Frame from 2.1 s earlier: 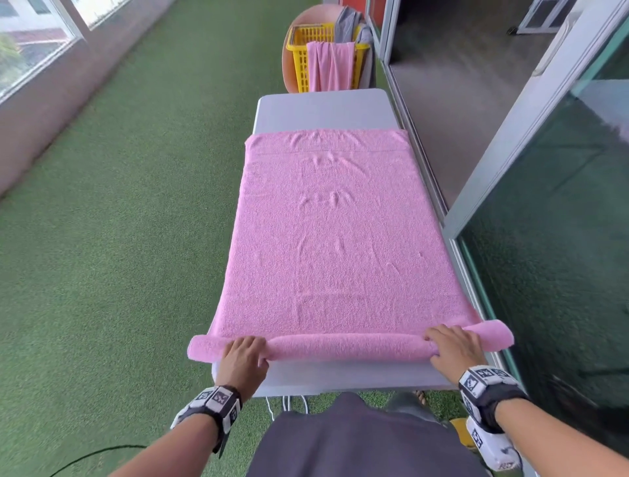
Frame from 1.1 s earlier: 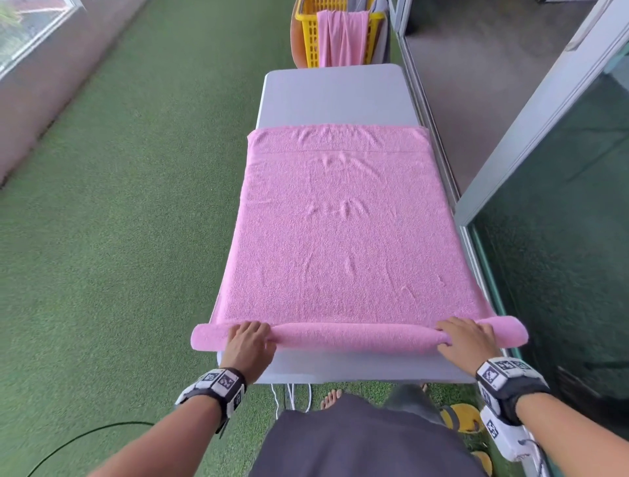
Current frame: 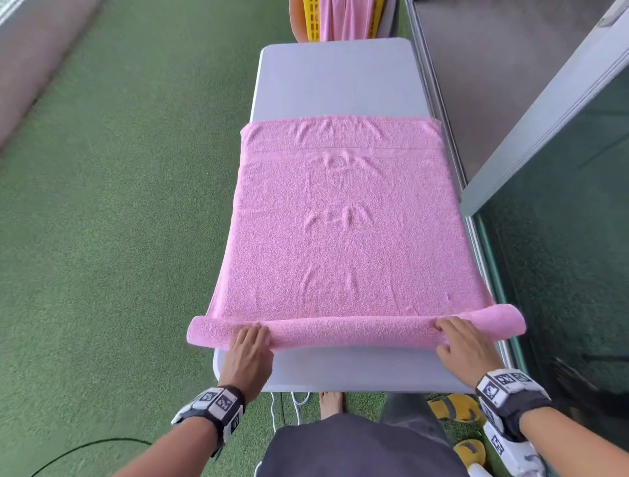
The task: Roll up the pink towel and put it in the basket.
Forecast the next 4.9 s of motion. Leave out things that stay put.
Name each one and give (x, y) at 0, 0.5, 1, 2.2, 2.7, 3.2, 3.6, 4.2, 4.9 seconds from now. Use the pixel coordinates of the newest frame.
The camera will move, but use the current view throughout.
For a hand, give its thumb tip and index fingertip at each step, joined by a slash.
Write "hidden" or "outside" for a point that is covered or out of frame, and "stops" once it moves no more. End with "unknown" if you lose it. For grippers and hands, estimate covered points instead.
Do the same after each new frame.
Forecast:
pink towel: (350, 241) (349, 243) (351, 244) (351, 253) (351, 248) (353, 251) (355, 259) (351, 251) (350, 240)
left hand: (260, 352)/(265, 341) (253, 354)/(268, 345) (257, 338)/(268, 335) (253, 351)/(267, 336) (254, 356)/(267, 332) (251, 357)/(265, 334) (248, 337)/(261, 330) (246, 340)/(259, 322) (249, 317)/(259, 301)
right hand: (445, 342)/(433, 329) (451, 346)/(435, 323) (448, 329)/(432, 319) (449, 345)/(435, 330) (453, 351)/(444, 329) (462, 355)/(450, 331) (459, 329)/(451, 312) (463, 328)/(449, 308) (448, 305)/(442, 294)

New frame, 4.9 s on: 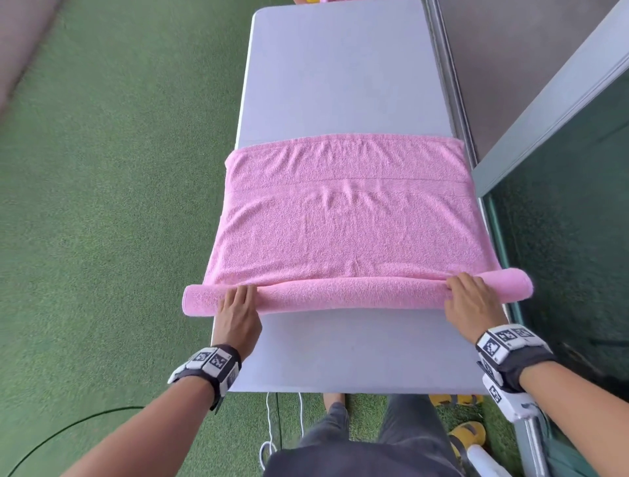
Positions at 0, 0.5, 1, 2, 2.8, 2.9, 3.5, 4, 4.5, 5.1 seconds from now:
pink towel: (351, 234) (354, 247) (358, 297) (359, 285) (361, 300) (360, 294) (358, 305) (360, 314) (363, 305) (363, 280)
left hand: (243, 319)/(254, 301) (248, 329)/(259, 314) (256, 369)/(260, 373) (258, 366)/(264, 343) (265, 330)/(263, 320) (271, 329)/(260, 301) (269, 363)/(266, 325) (273, 345)/(271, 322) (271, 319)/(270, 306) (340, 315)/(330, 264)
right hand: (456, 304)/(450, 292) (462, 331)/(452, 307) (481, 377)/(464, 352) (465, 362)/(458, 334) (458, 341)/(453, 306) (447, 336)/(460, 297) (448, 356)/(442, 316) (445, 346)/(435, 316) (439, 325)/(432, 295) (365, 311)/(370, 262)

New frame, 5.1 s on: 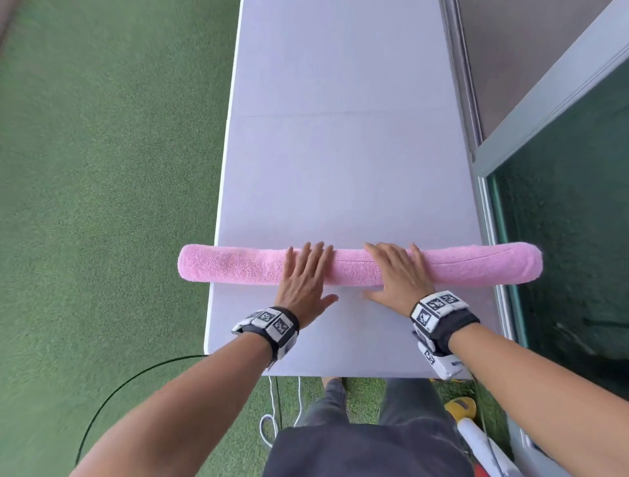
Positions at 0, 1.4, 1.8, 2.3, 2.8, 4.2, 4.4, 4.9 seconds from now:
pink towel: (360, 266) (355, 268) (355, 272) (363, 297) hidden hidden hidden hidden
left hand: (335, 301)/(326, 249) (345, 336)/(325, 326) (366, 356)/(349, 345) (290, 417)/(291, 399) unknown
right hand: (361, 297)/(367, 247) (362, 318)/(398, 285) (336, 311)/(388, 275) (353, 348)/(370, 286) unknown

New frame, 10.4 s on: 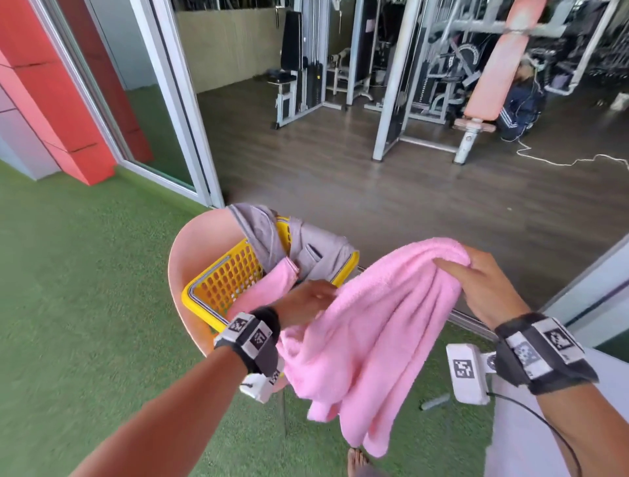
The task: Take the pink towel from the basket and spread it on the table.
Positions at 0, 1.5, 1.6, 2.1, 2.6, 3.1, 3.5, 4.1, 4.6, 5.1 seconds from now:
pink towel: (371, 339) (342, 355) (343, 354) (307, 336) (313, 337) (318, 329) (330, 327) (314, 328) (314, 334) (315, 312)
left hand: (339, 304)/(341, 303) (330, 282)/(326, 294) (326, 281)/(331, 283) (345, 231)/(352, 231) (336, 249)/(345, 247) (306, 217)/(304, 201) (349, 233)/(353, 236) (334, 236)/(334, 234) (335, 231)/(322, 242) (313, 204)/(302, 227)
right hand: (432, 260)/(422, 255) (350, 292)/(341, 272) (351, 291)/(344, 272) (342, 284)/(330, 268) (351, 238)/(342, 234) (369, 238)/(362, 241) (362, 233)/(359, 224) (333, 234)/(332, 244) (331, 230)/(333, 234) (322, 226)/(325, 243)

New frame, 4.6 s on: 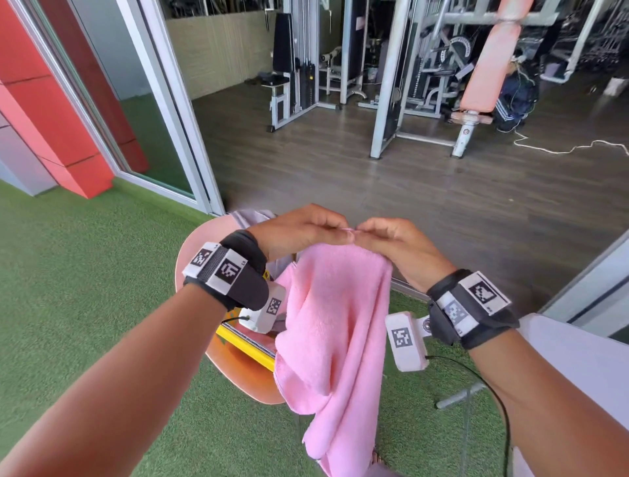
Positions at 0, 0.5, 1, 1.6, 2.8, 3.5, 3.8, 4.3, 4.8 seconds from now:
pink towel: (336, 344) (334, 321) (321, 327) (314, 355) (292, 360) (303, 366) (295, 364) (298, 360) (285, 347)
left hand: (354, 238)/(341, 250) (331, 211)/(320, 235) (302, 201)/(304, 225) (308, 256)/(313, 270) (264, 247)/(271, 272) (292, 273)/(299, 294) (289, 271)/(305, 280) (273, 260)/(278, 283) (249, 250)/(263, 262)
right hand: (350, 237)/(351, 241) (342, 234)/(344, 251) (336, 245)/(332, 259) (313, 261)/(316, 277) (292, 282)/(296, 308) (287, 254)/(302, 278) (299, 252)/(291, 269) (292, 271)/(314, 289) (288, 298)/(318, 312)

